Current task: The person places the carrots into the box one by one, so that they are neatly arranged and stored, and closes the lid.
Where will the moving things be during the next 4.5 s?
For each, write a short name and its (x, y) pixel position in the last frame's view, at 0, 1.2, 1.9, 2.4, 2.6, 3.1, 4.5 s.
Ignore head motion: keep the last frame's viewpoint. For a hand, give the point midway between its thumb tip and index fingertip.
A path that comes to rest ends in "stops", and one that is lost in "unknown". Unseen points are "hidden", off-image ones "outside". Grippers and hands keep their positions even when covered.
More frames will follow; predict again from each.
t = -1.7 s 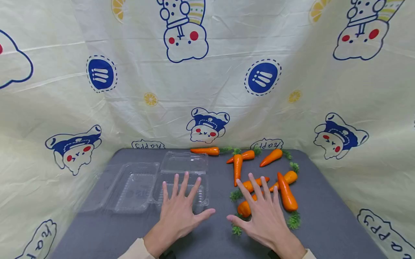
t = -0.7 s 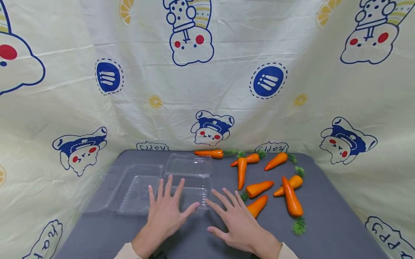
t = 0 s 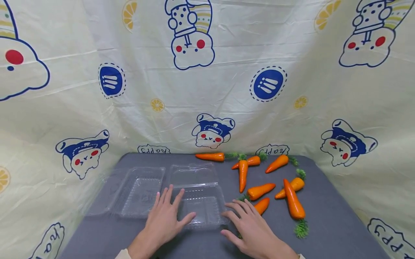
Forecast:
clear plastic clamshell box: (198, 196) (207, 198) stops
orange toy carrot: (259, 209) (259, 209) (256, 210) (263, 203) (263, 197) (244, 175) (205, 190)
right hand: (228, 221) (257, 202) (263, 199) (273, 194) (273, 187) (253, 169) (211, 191)

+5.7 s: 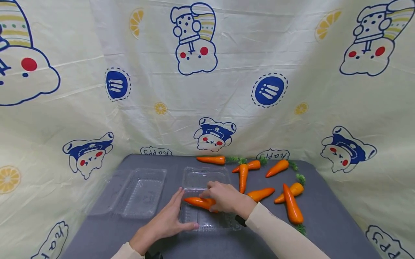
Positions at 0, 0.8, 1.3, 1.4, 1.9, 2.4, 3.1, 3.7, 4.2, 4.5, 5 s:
orange toy carrot: (243, 176) (243, 176) (243, 176) (243, 176) (243, 179) (243, 182) (242, 178) (243, 172) (239, 168) (236, 168) (230, 168)
right hand: (212, 203) (218, 195) (238, 179) (241, 177) (248, 175) (249, 181) (248, 177) (249, 173) (245, 171) (242, 171) (236, 171)

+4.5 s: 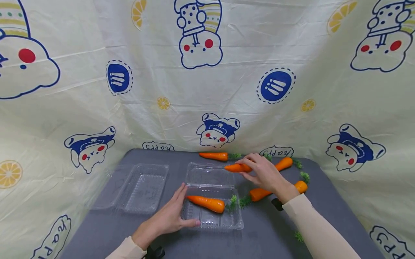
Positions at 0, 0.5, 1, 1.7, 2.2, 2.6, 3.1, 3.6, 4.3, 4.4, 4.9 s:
orange toy carrot: (208, 204) (208, 204) (208, 204) (208, 204) (208, 204) (208, 204) (208, 204) (208, 212) (211, 221) stops
orange toy carrot: (241, 168) (235, 167) (228, 168) (215, 178) (213, 178) (213, 180) (210, 191) (208, 201) (208, 209) stops
right hand: (245, 169) (239, 169) (234, 167) (221, 175) (218, 173) (218, 176) (217, 191) (214, 204) (217, 212) (217, 213) (217, 209)

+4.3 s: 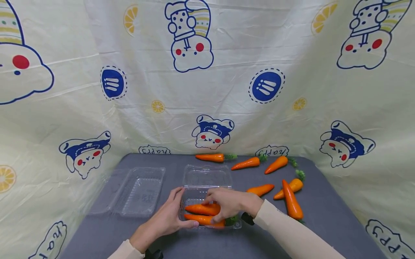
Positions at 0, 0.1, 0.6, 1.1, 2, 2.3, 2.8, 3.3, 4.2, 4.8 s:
orange toy carrot: (292, 201) (292, 201) (292, 201) (292, 201) (292, 201) (292, 201) (289, 203) (289, 202) (285, 200) (269, 190)
right hand: (213, 212) (214, 213) (213, 209) (221, 200) (255, 189) (269, 189) (287, 189) (290, 190) (290, 186) (275, 179)

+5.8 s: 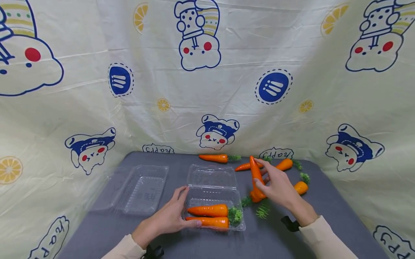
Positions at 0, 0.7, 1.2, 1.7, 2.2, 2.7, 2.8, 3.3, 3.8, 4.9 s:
orange toy carrot: (257, 179) (246, 173) (237, 169) (229, 170) (224, 178) (220, 187) (219, 188) (216, 191) (213, 193) (209, 199)
right hand: (261, 168) (249, 163) (241, 160) (234, 162) (228, 172) (223, 182) (223, 184) (221, 191) (220, 193) (223, 196)

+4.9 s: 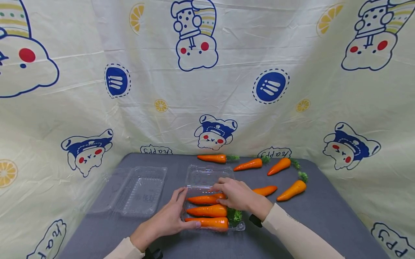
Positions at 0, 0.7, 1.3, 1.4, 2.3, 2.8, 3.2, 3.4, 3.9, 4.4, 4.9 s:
right hand: (221, 196) (226, 192) (239, 187) (243, 187) (259, 192) (259, 191) (260, 191) (260, 190) (262, 190) (262, 188) (262, 181)

